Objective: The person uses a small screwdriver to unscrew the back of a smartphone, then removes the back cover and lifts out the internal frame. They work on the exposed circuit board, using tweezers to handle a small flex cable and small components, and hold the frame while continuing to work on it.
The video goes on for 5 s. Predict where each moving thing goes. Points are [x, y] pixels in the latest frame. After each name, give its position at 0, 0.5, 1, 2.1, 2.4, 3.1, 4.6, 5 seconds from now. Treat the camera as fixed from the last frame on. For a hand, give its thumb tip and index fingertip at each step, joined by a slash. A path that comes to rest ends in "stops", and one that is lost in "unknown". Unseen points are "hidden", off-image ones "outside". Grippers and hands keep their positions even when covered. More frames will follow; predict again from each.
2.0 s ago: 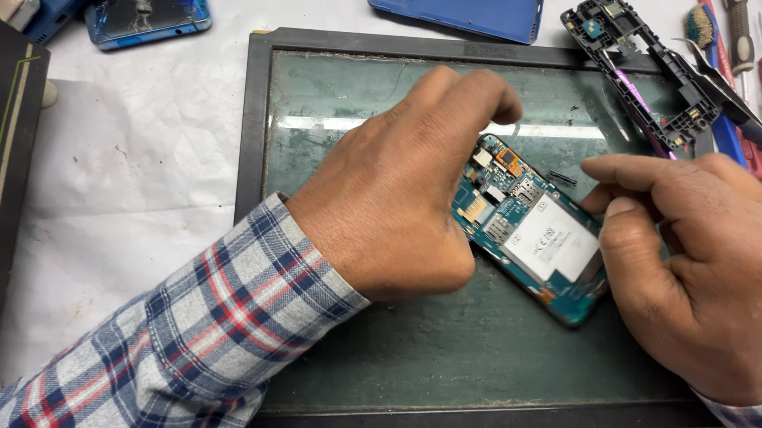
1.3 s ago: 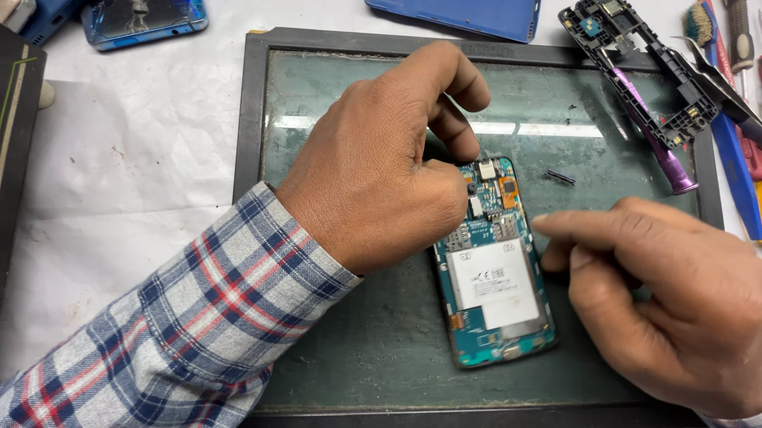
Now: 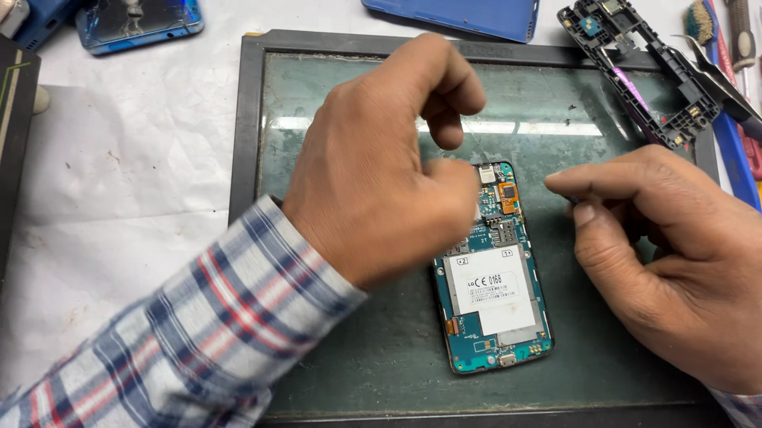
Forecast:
opened smartphone with exposed circuit board: [488, 269] [488, 269] [488, 269] [485, 280] [519, 351] stops
small blue side-button strip: [573, 200] hidden hidden [542, 210] [550, 217] hidden [554, 235] [553, 225]
right hand: [578, 210]/[561, 180] [583, 206]/[565, 179] [563, 224]/[559, 189] [554, 240]/[540, 196] [560, 247]/[543, 197] [564, 271]/[579, 229] [570, 249]/[557, 225] [556, 276]/[564, 210]

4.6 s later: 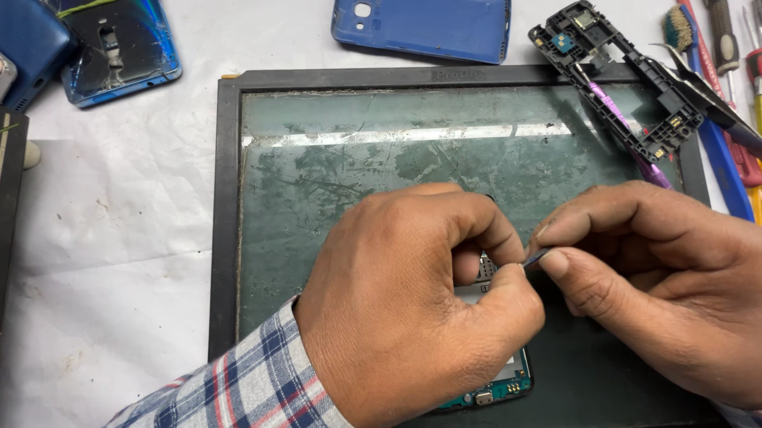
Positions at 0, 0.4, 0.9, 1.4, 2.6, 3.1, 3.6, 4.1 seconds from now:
opened smartphone with exposed circuit board: [500, 380] [500, 380] [500, 380] [500, 380] [469, 302] [468, 302] [468, 302] [470, 314]
small blue side-button strip: [535, 257] [531, 248] [528, 252] [525, 253] [507, 234] [506, 235] [505, 234] [504, 241]
left hand: [513, 288]/[500, 279] [511, 282]/[500, 273] [523, 286]/[501, 285] [516, 290]/[496, 292] [446, 217]/[427, 204] [447, 220]/[428, 207] [445, 223]/[427, 210] [446, 229]/[422, 218]
right hand: [561, 263]/[547, 238] [546, 291]/[550, 225] [547, 302]/[544, 238] [540, 301]/[538, 239] [538, 256]/[521, 217] [540, 255]/[523, 215] [542, 253]/[525, 208] [537, 263]/[521, 225]

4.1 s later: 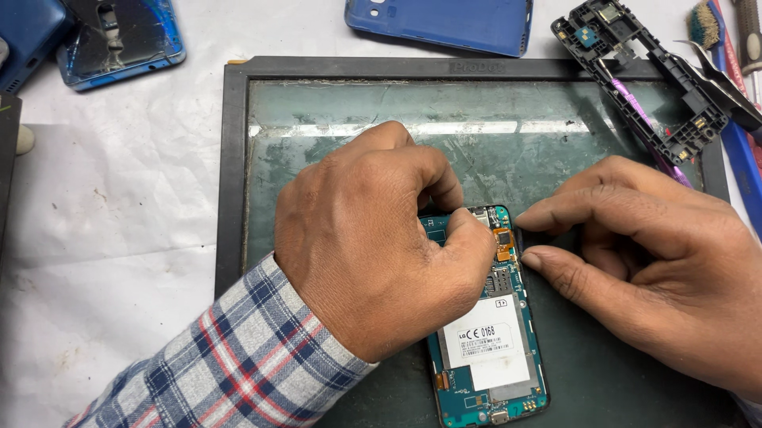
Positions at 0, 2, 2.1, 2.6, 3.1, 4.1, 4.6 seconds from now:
small blue side-button strip: [520, 243] [541, 217] [541, 217] [541, 217] [541, 217] [527, 224] [521, 231]
curved metal tweezers: [729, 95] outside [749, 122] [700, 229] [714, 246] [687, 275] [680, 276]
left hand: [458, 229]/[432, 216] [466, 214]/[445, 199] [488, 204]/[470, 155] [531, 202]/[530, 177] [468, 214]/[482, 153] [468, 221]/[477, 163] [465, 232]/[477, 178]
right hand: [547, 264]/[533, 225] outside/[753, 126] [749, 170]/[734, 160] [676, 249]/[669, 197] [664, 237]/[683, 203] [614, 251]/[631, 217] [607, 258]/[619, 225]

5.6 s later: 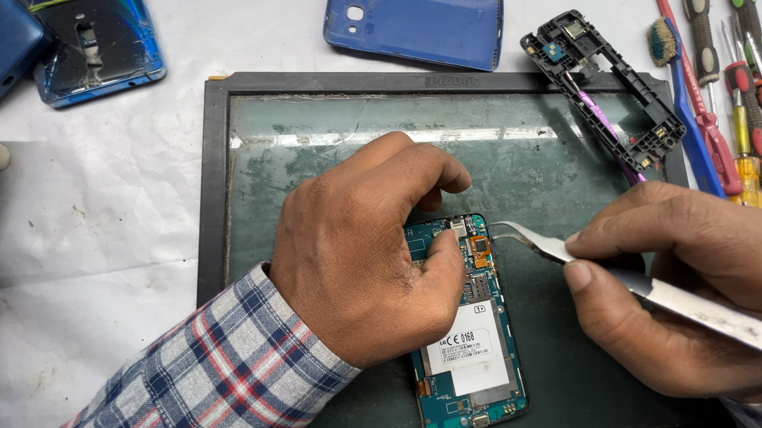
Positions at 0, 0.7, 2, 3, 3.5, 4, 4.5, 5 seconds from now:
small blue side-button strip: [493, 237] [494, 238] [504, 237] [504, 237] [509, 234] [520, 242] [531, 234] [492, 215]
curved metal tweezers: [637, 283] [641, 276] [648, 269] [654, 288] [649, 290] [654, 238] [667, 209] [654, 208]
left hand: [442, 241]/[452, 187] [442, 241]/[452, 187] [440, 241]/[453, 187] [458, 236]/[456, 182] [455, 236]/[456, 183] [482, 242]/[491, 205] [490, 241]/[501, 230] [483, 225]/[475, 222]
right hand: [577, 264]/[589, 235] [579, 262]/[593, 229] [595, 254]/[609, 223] [605, 273]/[625, 243] [591, 269]/[616, 240] [685, 222]/[684, 214] [712, 202]/[708, 205] [640, 223]/[657, 192]

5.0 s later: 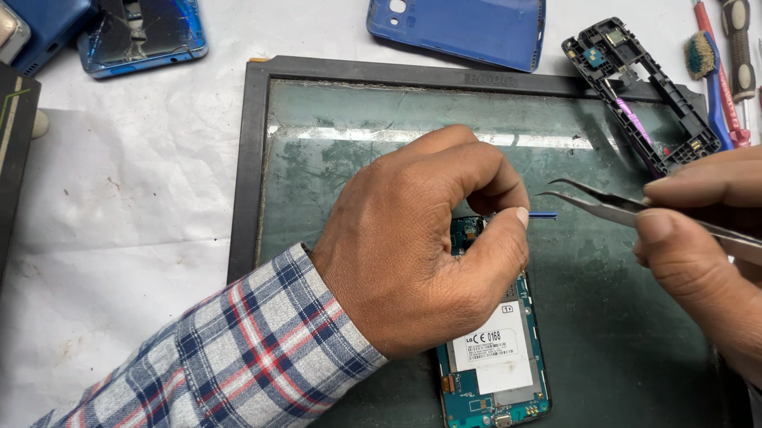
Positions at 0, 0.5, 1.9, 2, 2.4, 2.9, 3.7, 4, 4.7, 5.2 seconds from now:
opened smartphone with exposed circuit board: [491, 322] [491, 322] [491, 322] [491, 322] [493, 326] [505, 331] [523, 335] [524, 333] stops
small blue side-button strip: [541, 215] [537, 218] [527, 232] [527, 232] [545, 221] [542, 236] [518, 255] stops
curved metal tweezers: [676, 224] [672, 230] [654, 302] [654, 302] [667, 284] [660, 302] [627, 333] stops
left hand: [517, 227]/[506, 224] [513, 226]/[502, 227] [503, 236]/[489, 232] [504, 237]/[493, 234] [493, 244]/[491, 203] [477, 250]/[464, 223] [476, 250]/[468, 224] [478, 244]/[466, 222] [473, 252]/[516, 202] [477, 258]/[523, 206]
right hand: [662, 238]/[679, 208] [617, 237]/[638, 205] [602, 299]/[610, 269] [600, 300]/[610, 271] [630, 287]/[640, 256] [618, 299]/[630, 272] [577, 317]/[590, 293] [570, 319]/[576, 294] stops

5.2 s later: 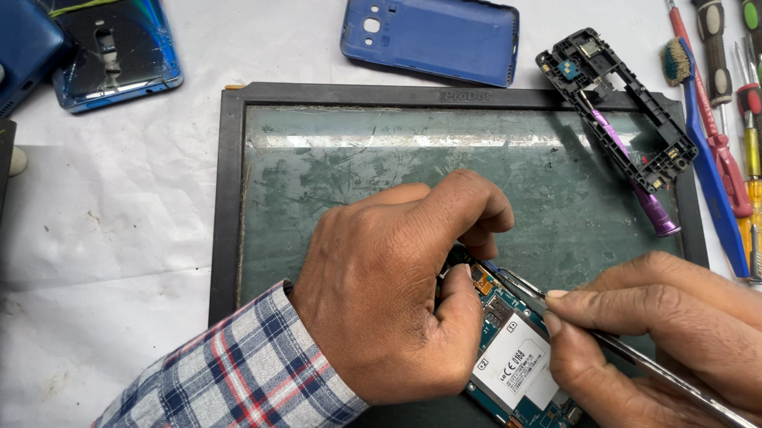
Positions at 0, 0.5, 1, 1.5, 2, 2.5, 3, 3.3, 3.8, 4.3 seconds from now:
curved metal tweezers: [606, 340] [604, 343] [604, 342] [603, 343] [660, 308] [673, 204] [672, 209] [658, 245] [632, 204] [651, 264]
left hand: [456, 271]/[497, 220] [451, 269]/[497, 221] [448, 269]/[496, 226] [450, 272]/[497, 226] [444, 257]/[479, 206] [437, 250]/[452, 200] [478, 251]/[478, 189] [516, 247]/[516, 209] [461, 204]/[453, 151] [434, 231]/[434, 165]
right hand: [550, 323]/[559, 301] [549, 331]/[563, 304] [551, 330]/[566, 307] [553, 327]/[568, 307] [595, 285]/[612, 247] [658, 211]/[611, 210] [680, 216]/[652, 216] [653, 256]/[614, 211] [595, 241]/[600, 220] [583, 276]/[579, 242]

